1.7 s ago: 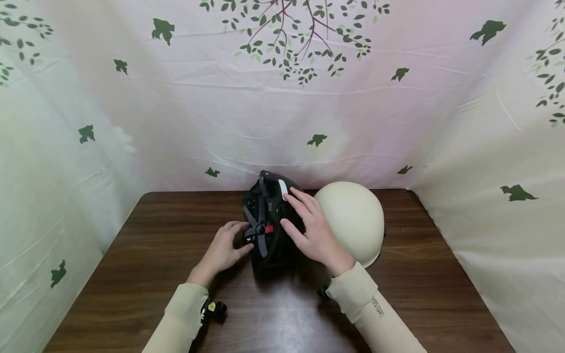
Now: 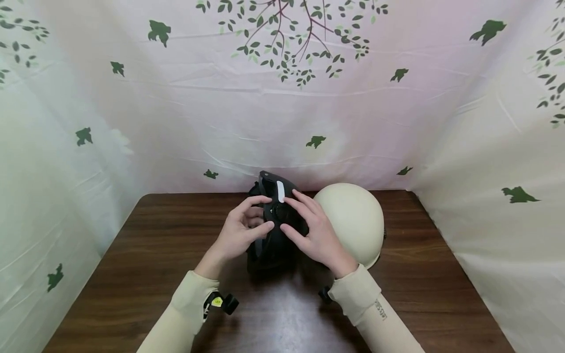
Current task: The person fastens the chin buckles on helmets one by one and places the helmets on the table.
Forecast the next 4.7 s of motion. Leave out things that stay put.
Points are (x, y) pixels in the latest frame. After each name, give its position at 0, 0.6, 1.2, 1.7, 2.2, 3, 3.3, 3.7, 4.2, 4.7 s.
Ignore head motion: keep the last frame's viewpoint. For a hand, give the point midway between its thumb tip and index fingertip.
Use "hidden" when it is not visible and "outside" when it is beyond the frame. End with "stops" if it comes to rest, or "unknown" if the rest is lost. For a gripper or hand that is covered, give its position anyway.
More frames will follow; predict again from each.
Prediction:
black helmet: (275, 223) (273, 220) (274, 221) (271, 221) (268, 221) (266, 222) (267, 222) (266, 222) (262, 224) (260, 225)
left hand: (275, 214) (259, 208) (252, 206) (243, 203) (238, 203) (227, 206) stops

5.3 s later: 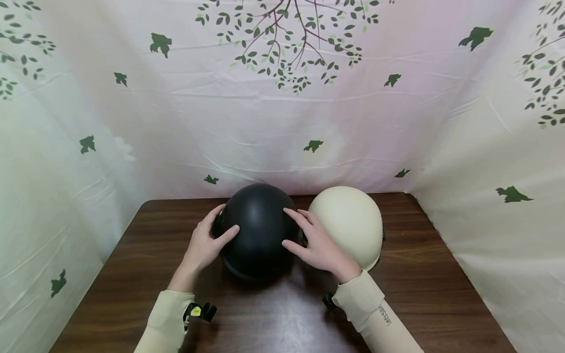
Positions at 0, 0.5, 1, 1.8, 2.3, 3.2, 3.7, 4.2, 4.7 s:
left hand: (233, 216) (235, 220) (240, 223) (263, 230) (261, 222) (261, 223) (263, 225) (309, 251) (318, 249)
right hand: (287, 227) (286, 229) (283, 234) (295, 231) (324, 215) (348, 213) stops

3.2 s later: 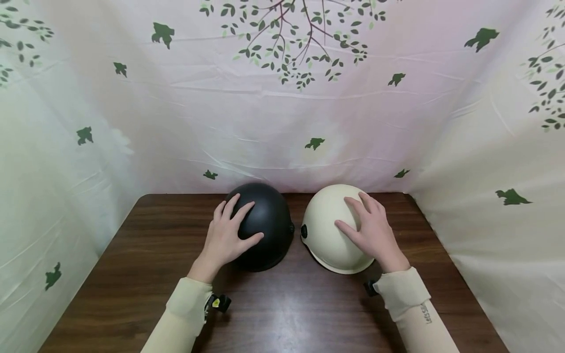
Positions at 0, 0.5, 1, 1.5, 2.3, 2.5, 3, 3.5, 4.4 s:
left hand: (260, 220) (263, 222) (309, 249) (317, 247) (319, 239) (319, 238) (318, 235) (318, 233) (319, 227)
right hand: (348, 212) (348, 212) (348, 213) (348, 212) (348, 213) (349, 214) (349, 214) (353, 212) (365, 206)

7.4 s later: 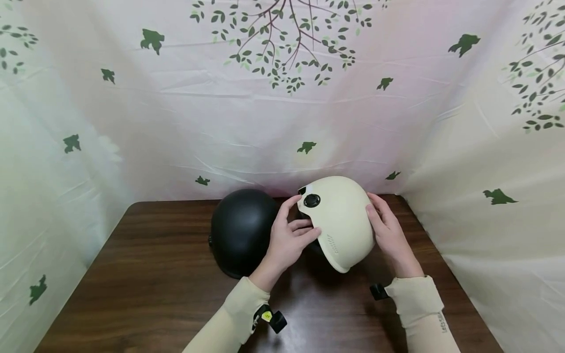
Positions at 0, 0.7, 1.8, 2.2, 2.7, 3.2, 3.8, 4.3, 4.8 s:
cream helmet: (338, 223) (341, 222) (344, 222) (348, 222) (350, 224) (349, 225) (347, 222) (343, 221) (339, 223)
left hand: (315, 213) (320, 211) (302, 211) (301, 222) (306, 231) (309, 241) (316, 238) (309, 228) (303, 223)
right hand: (373, 200) (366, 201) (383, 201) (389, 201) (394, 201) (394, 202) (397, 205) (389, 211) (385, 211)

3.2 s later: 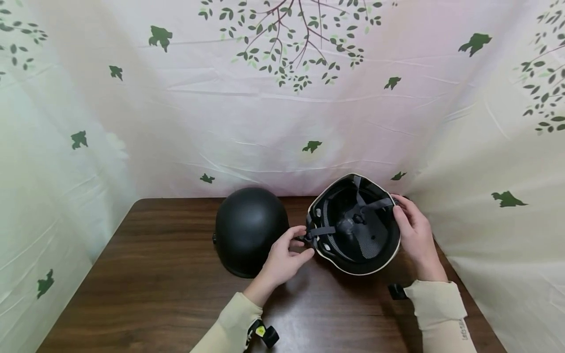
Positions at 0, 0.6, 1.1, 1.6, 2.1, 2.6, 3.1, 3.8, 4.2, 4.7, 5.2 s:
left hand: (314, 240) (321, 237) (314, 228) (308, 222) (308, 215) (305, 204) (305, 199) (300, 195) (304, 199) (304, 198) (309, 203)
right hand: (400, 202) (403, 205) (395, 212) (391, 211) (391, 213) (399, 205) (359, 204) (330, 215) (325, 222) (323, 218) (330, 210)

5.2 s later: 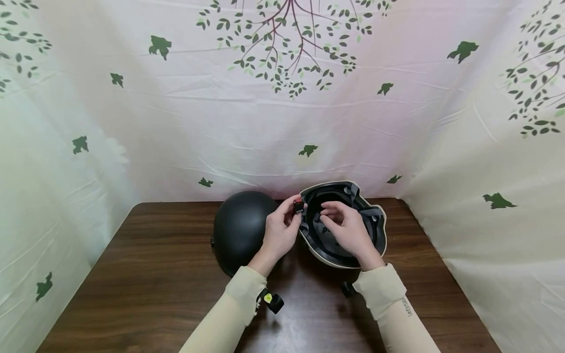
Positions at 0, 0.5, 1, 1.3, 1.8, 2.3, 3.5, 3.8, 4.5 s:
left hand: (305, 205) (307, 206) (307, 204) (305, 202) (307, 197) (315, 200) (318, 212) stops

